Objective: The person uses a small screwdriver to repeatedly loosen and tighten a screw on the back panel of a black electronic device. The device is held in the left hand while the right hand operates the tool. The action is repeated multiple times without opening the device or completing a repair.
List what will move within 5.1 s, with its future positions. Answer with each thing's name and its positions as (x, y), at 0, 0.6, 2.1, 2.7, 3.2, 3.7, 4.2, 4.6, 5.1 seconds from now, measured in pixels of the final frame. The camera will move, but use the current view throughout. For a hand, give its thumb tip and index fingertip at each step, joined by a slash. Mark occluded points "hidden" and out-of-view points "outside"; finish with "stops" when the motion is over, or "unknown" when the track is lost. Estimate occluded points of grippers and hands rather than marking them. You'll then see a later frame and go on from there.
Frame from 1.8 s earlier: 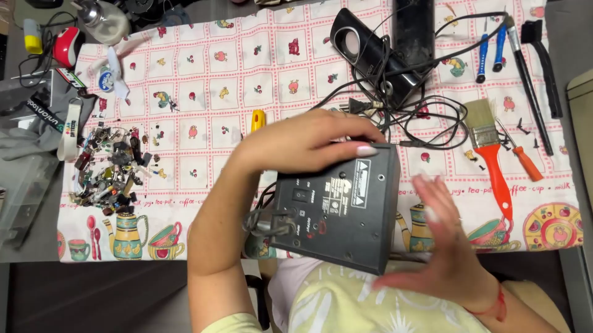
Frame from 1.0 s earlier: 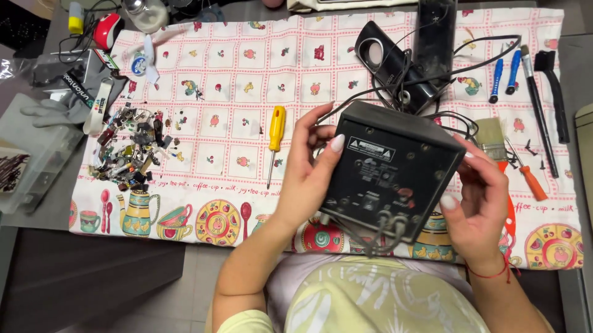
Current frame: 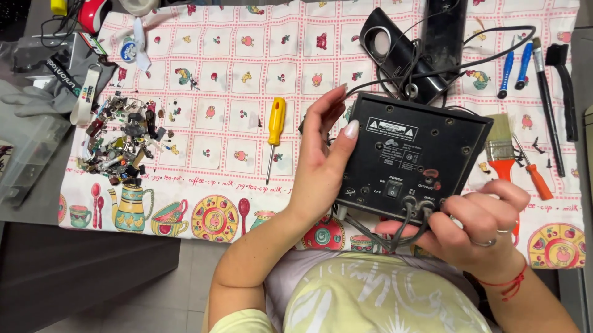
black box-shaped speaker unit: (410, 159) (415, 151) (419, 152) (418, 151) (420, 148) (413, 162) (413, 164) stops
left hand: (351, 128)/(339, 92) (360, 128)/(375, 87) (396, 145)/(373, 81) (392, 141)/(377, 80) (379, 109)/(381, 70) (383, 80)/(370, 93) (378, 87)/(367, 99) stops
right hand: (379, 238)/(436, 219) (387, 220)/(440, 217) (402, 209)/(452, 216) (410, 223)/(470, 225) (444, 234)/(489, 232) (437, 237)/(462, 237) (435, 239)/(448, 238) (432, 242)/(436, 223) (435, 240)/(435, 223)

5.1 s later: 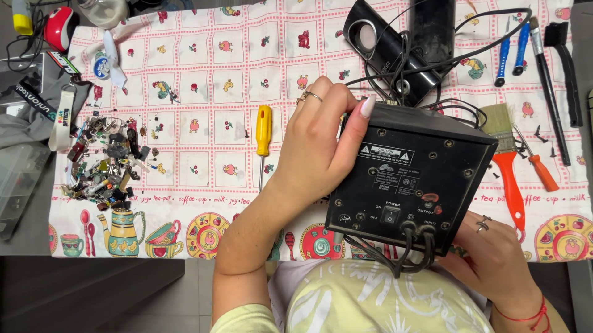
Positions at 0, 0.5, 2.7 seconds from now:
orange-handled screwdriver: (536, 163) (536, 163) (553, 235)
left hand: (364, 107)/(352, 117) (365, 106)/(352, 116) (404, 140)/(390, 94)
right hand: (439, 246)/(438, 227) (439, 245)/(443, 236) (550, 280)/(558, 286)

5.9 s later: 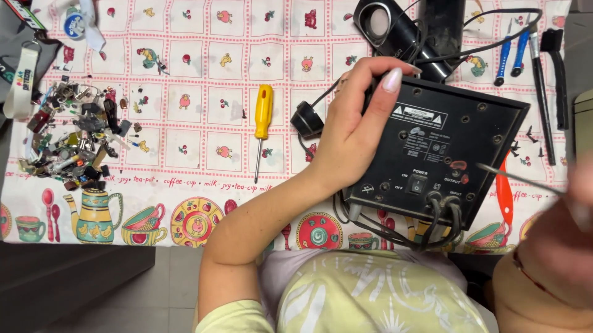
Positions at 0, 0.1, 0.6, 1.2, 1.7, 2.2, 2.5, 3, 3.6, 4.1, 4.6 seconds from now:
black box-shaped speaker unit: (437, 153) (433, 155) (419, 151) (423, 151) (427, 149) (428, 146) (429, 148) (430, 147) (426, 145) (433, 146) (433, 146)
orange-handled screwdriver: (547, 188) (507, 157) (496, 166) hidden hidden hidden hidden hidden (428, 129) (433, 136) (441, 145)
left hand: (391, 78)/(410, 73) (389, 81)/(409, 72) (376, 79)/(403, 74) (379, 76)/(404, 71) (381, 74)/(407, 71) (386, 78)/(409, 59) (396, 130)/(411, 61) (408, 134)/(429, 122) (417, 130)/(426, 125) (427, 136)/(453, 110) (423, 156)/(438, 134)
right hand: (545, 177)/(550, 153) (563, 168)/(562, 174) (547, 167)/(501, 191) (530, 160)/(482, 196) (502, 150)/(493, 178) (449, 165)/(483, 152) (469, 126)/(460, 151) (432, 132)/(457, 145) unknown

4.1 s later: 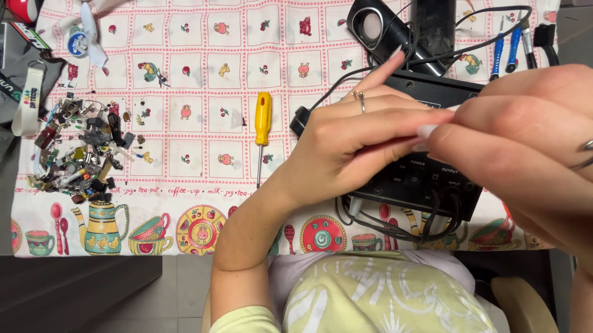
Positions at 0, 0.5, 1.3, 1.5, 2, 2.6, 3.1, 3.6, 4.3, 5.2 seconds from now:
orange-handled screwdriver: (430, 139) (437, 148) (438, 155) (437, 151) hidden hidden (442, 141) (443, 144) (445, 148) (436, 145)
left hand: (423, 140)/(447, 114) (419, 161)/(433, 138) (441, 159)/(437, 154) (437, 149)/(429, 147) (424, 144)/(447, 134) (436, 144)/(440, 133) (432, 145)/(434, 133) (416, 145)/(455, 122) (425, 145)/(460, 126) (422, 143)/(442, 129)

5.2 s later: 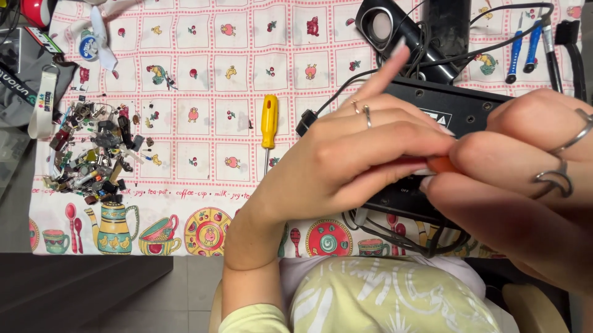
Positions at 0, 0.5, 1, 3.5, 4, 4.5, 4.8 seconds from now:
orange-handled screwdriver: (441, 164) hidden hidden (451, 155) (453, 152) (506, 141) (489, 160)
left hand: (426, 161)/(448, 146) (436, 152)/(464, 120) (445, 160)/(431, 148) (449, 168)/(446, 146) (414, 186)/(423, 77) (402, 179)/(411, 65) (405, 179)/(413, 62)
right hand: (450, 199)/(433, 174) (458, 176)/(436, 149) (433, 170)/(444, 146) unknown

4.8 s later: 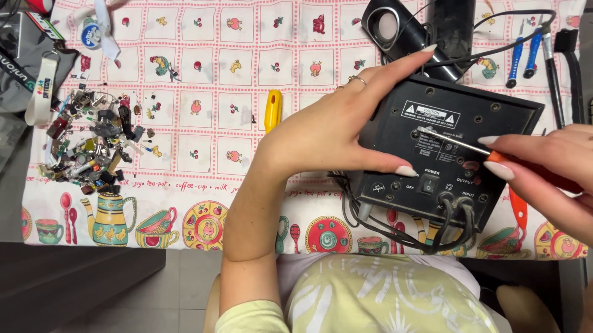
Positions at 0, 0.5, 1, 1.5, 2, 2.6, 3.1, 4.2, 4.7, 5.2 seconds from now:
orange-handled screwdriver: (492, 156) (488, 161) (482, 143) (481, 149) (473, 161) (525, 184) (480, 168) (465, 162) (461, 158) (464, 153)
left hand: (410, 172)/(423, 56) (412, 170)/(425, 59) (409, 172)/(425, 72) (408, 178)/(427, 78) (408, 178)/(421, 77) (407, 182)/(394, 46) (408, 176)/(400, 51) (403, 180)/(401, 85) stops
right hand: (499, 172)/(486, 140) (492, 177)/(473, 150) (485, 157)/(471, 136) (479, 159)/(486, 140) (465, 161)/(491, 166) (517, 213)/(538, 186) (470, 167)/(488, 169) (459, 159)/(505, 191) (458, 155)/(516, 193) (452, 148)/(491, 197)

